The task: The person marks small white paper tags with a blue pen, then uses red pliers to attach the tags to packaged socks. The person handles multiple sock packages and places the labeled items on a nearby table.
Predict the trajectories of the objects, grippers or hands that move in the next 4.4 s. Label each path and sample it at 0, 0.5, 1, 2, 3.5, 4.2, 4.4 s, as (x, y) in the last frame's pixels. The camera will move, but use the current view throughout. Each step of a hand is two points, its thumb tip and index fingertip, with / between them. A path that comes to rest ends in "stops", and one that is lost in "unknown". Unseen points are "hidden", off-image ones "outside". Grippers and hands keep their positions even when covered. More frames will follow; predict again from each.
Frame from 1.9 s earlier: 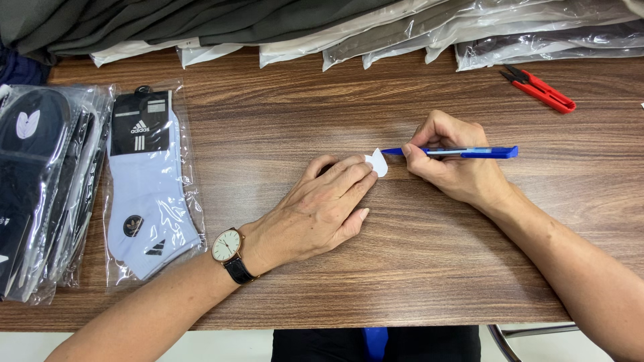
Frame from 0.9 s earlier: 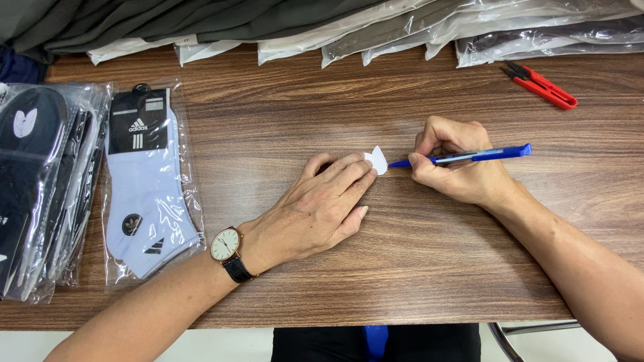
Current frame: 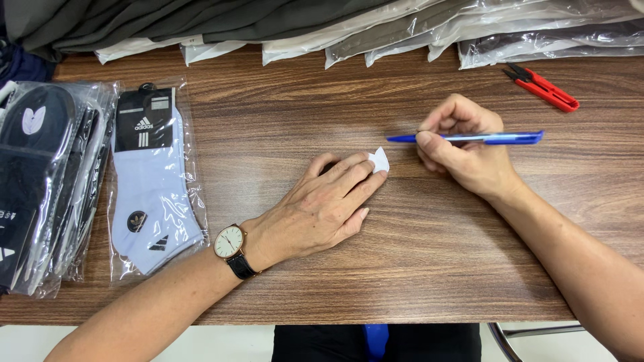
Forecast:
blue ballpoint pen: (466, 139) (456, 154) (453, 154) (446, 154) (440, 159) stops
left hand: (367, 213)/(381, 177) (362, 209)/(377, 185) (361, 210)/(376, 184) (360, 211)/(373, 188) (358, 212)/(372, 186) (359, 211)/(371, 182) (357, 211)/(372, 180)
right hand: (419, 139)/(427, 138) (409, 162)/(420, 159) (406, 163)/(417, 161) (399, 157)/(413, 157) (394, 160)/(408, 161) (394, 167)/(406, 167) (394, 168)/(405, 167)

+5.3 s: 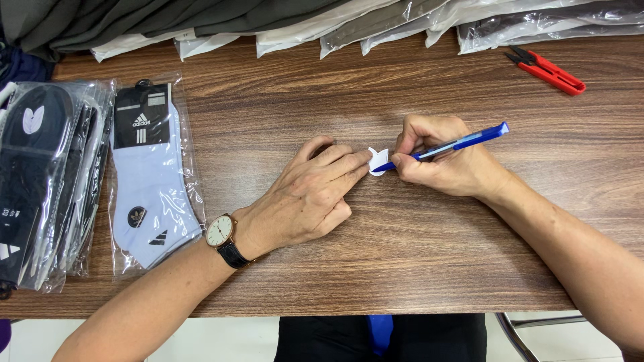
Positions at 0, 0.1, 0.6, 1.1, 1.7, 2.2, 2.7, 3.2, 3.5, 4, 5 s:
blue ballpoint pen: (441, 150) (442, 149) (445, 147) (449, 130) (443, 144) (441, 143) (443, 136) (442, 139) (442, 144) (444, 144) (438, 142)
right hand: (395, 162)/(405, 161) (396, 163)/(406, 161) (396, 164)/(412, 161) (404, 144)/(415, 140) (397, 160)/(404, 155) (394, 161)/(403, 155) (395, 147)/(406, 143) (396, 154)/(405, 150) (394, 160)/(403, 155) (396, 160)/(405, 156) (393, 155)/(401, 151)

